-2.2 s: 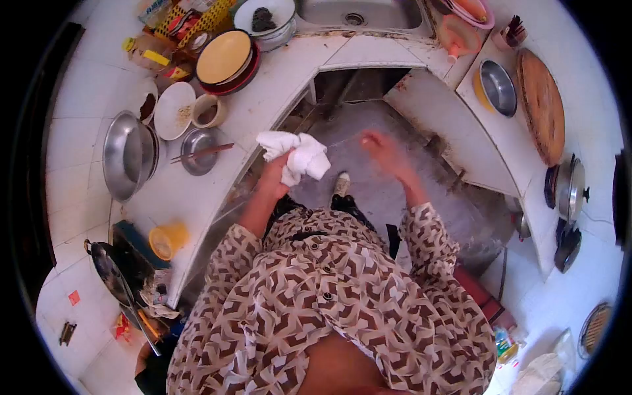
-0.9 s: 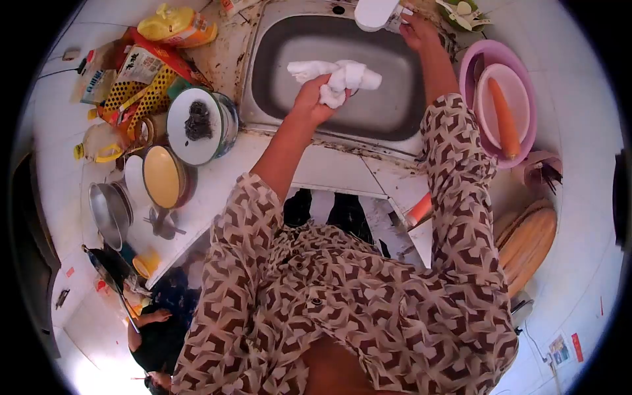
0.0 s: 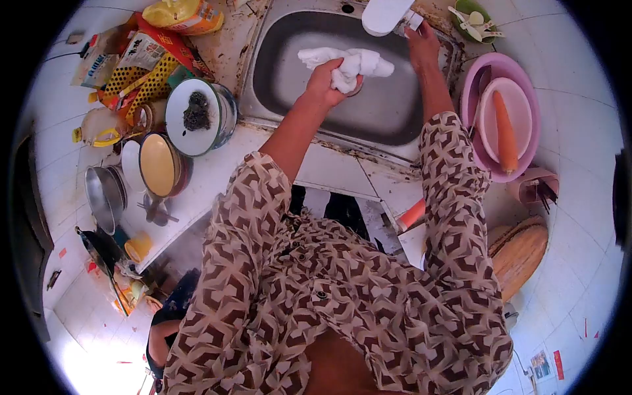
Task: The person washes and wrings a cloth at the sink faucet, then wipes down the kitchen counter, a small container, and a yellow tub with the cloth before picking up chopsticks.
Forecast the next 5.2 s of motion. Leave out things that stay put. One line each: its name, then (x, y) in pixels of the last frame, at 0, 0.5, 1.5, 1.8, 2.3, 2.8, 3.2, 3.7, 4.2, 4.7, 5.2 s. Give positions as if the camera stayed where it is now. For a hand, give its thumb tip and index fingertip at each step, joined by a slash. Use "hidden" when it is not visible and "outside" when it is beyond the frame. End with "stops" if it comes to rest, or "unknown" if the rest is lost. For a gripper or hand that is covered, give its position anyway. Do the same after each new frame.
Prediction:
white cloth: (348, 65) (353, 56) (340, 51) (345, 52) (346, 53) (336, 54) (352, 46) (335, 47) (326, 46) (331, 42) (318, 31)
white faucet handle: (414, 21) (411, 17) (408, 12) (408, 15) (394, 21) stops
left hand: (339, 57)/(346, 56) (345, 50)/(353, 49) (331, 42)/(337, 42) (335, 42)/(342, 43) (332, 58)/(343, 55) (334, 61)/(343, 58) (344, 49)/(352, 50) (335, 47)/(351, 47) (320, 45)/(334, 40) (328, 46)/(340, 44) (324, 39)/(340, 41)
right hand: (405, 27)/(413, 18) (399, 28)/(403, 26) (389, 20)/(393, 19) (390, 24)/(399, 20) (390, 56)/(392, 49) (362, 48)/(361, 43) (369, 50)/(376, 38) (324, 64)/(332, 47) (315, 42)/(323, 29) (320, 40)/(332, 31) (321, 39)/(329, 28)

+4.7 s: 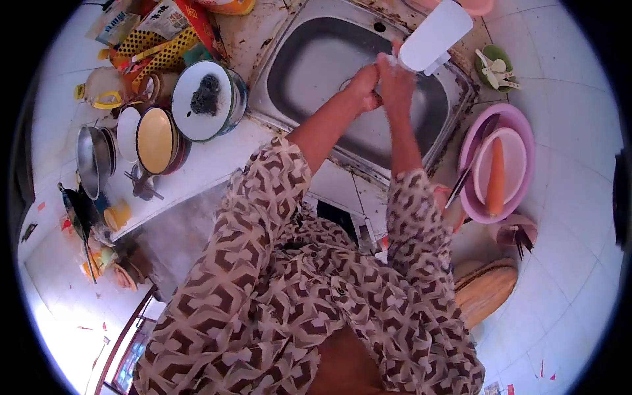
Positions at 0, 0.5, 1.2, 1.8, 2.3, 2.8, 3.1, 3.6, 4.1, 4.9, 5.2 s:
white cloth: (390, 61) (381, 47) (380, 67) (378, 79) (388, 83) (387, 84) (382, 79) (365, 89) (379, 111) (342, 122) (371, 109)
white faucet handle: (436, 64) (436, 64) (436, 64) (436, 64) (436, 64) (435, 59) (436, 63) (434, 77) stops
left hand: (386, 64)/(397, 66) (384, 58)/(398, 63) (388, 69)/(391, 73) (383, 73)/(395, 76) (385, 68)/(397, 70) (379, 68)/(390, 70) (372, 63)/(387, 65) (372, 90)/(383, 93) (364, 96)/(368, 103) (302, 163)/(296, 149) (270, 190)/(275, 181)
right hand: (382, 58)/(394, 51) (381, 56)/(391, 46) (387, 55)/(392, 54) (379, 68)/(389, 61) (428, 74)/(430, 75) (432, 61)/(424, 60) (436, 64)/(425, 61) (370, 97)/(365, 87) (385, 88)/(380, 80) (348, 140)/(357, 120) (352, 129)/(346, 113)

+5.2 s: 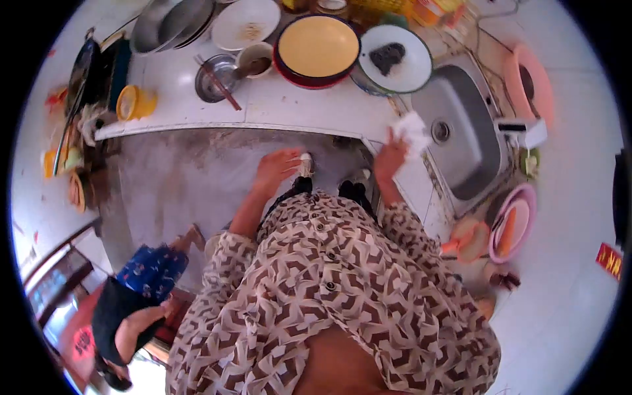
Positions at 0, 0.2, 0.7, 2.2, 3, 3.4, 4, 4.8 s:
white cloth: (411, 134) (363, 100) (415, 147) (458, 16) (501, 13) (552, 36) (514, 15) (503, 4)
left hand: (289, 155)/(295, 151) (283, 151)/(291, 149) (287, 137)/(294, 137) (452, 2)/(463, 10) outside/(503, 6) (558, 23)/(560, 34) (511, 3)/(518, 10) outside
right hand: (384, 145)/(389, 127) (353, 128)/(344, 106) (389, 154)/(396, 133) (521, 25)/(506, 19) outside (552, 28)/(555, 27) unknown

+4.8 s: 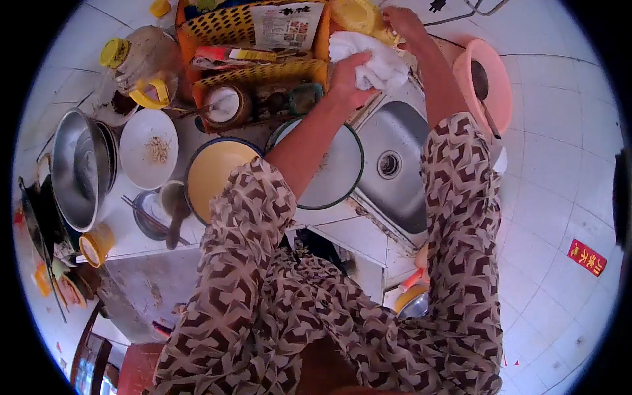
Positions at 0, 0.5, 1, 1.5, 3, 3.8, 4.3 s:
white cloth: (371, 60) (374, 65) (396, 124) (371, 144) (342, 162) (277, 168) (298, 170)
left hand: (370, 52)/(373, 49) (373, 53)/(377, 52) (386, 97)/(393, 94) (369, 161)/(370, 152) (253, 221)/(255, 213) (251, 227)/(254, 220) (240, 236)/(245, 229)
right hand: (386, 13)/(385, 19) outside (414, 133)/(408, 113) (381, 151)/(376, 131) (324, 167)/(350, 158) (287, 178)/(291, 164) (304, 180)/(305, 173)

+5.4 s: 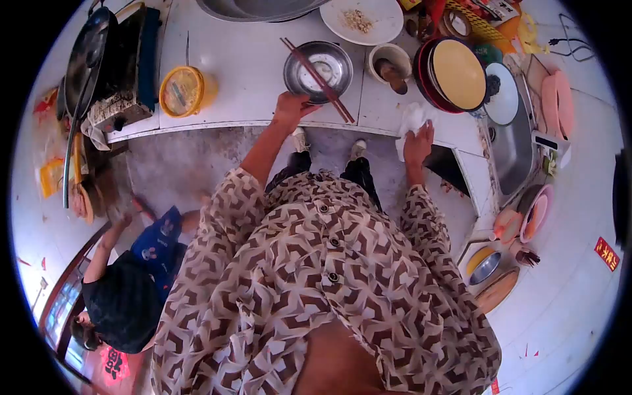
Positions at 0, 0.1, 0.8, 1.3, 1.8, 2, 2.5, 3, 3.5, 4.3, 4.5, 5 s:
white cloth: (414, 120) (411, 120) (408, 121) (354, 67) (342, 60) (340, 87) (359, 101) (365, 92) (345, 118) (330, 67) (325, 89) (321, 78)
small steel bowl: (318, 72) (313, 72) (279, 65) (289, 65) (289, 68) (284, 66) (274, 59) (243, 67) stops
pair of red-brown chopsticks: (318, 80) (309, 83) (273, 78) (283, 78) (265, 82) (261, 81) (258, 79) (260, 77) (229, 85) stops
left hand: (307, 96)/(309, 93) (301, 95)/(305, 93) (258, 82)/(271, 85) (295, 88)/(294, 89) (283, 92)/(282, 94) (279, 89)/(278, 91) (278, 85)/(276, 88) (264, 99)/(273, 101) (324, 110)/(332, 111) (348, 93)/(346, 73) (337, 125)/(342, 104) (336, 111)/(338, 91)
right hand: (405, 131)/(417, 117) (397, 131)/(411, 120) (392, 131)/(408, 121) (355, 82)/(364, 67) (343, 76)/(353, 59) (332, 107)/(343, 87) (353, 123)/(362, 104) (369, 97)/(372, 88) (381, 103)/(362, 103) (378, 160)/(374, 157) stops

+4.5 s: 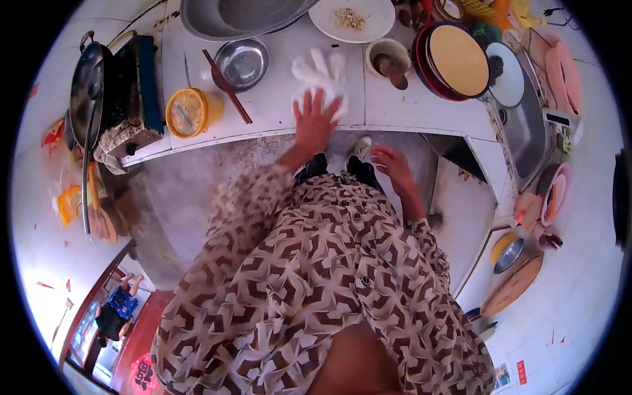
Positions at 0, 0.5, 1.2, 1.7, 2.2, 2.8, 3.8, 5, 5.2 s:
white cloth: (321, 82) (315, 71) (318, 76) (295, 82) (322, 80) (337, 78) (350, 59) (327, 44) (312, 47)
cream mortar with wooden pestle: (387, 59) (387, 59) (387, 59) (387, 59) (387, 59) (380, 60) (299, 61) (302, 53) (298, 51)
left hand: (337, 118)/(340, 96) (334, 104)/(334, 83) (316, 115)/(320, 94) (307, 120)/(308, 98) (330, 120)/(336, 99) (332, 118)/(344, 99) (369, 82)/(372, 62) (299, 56)/(290, 39) (295, 55)/(295, 37)
right hand: (380, 153)/(375, 149) (379, 151)/(374, 148) (379, 163)/(375, 158) (377, 157)/(372, 154) (379, 160)/(374, 158) (393, 68)/(386, 68) (383, 122)/(390, 106) (328, 39)/(331, 31) (319, 47)/(327, 31)

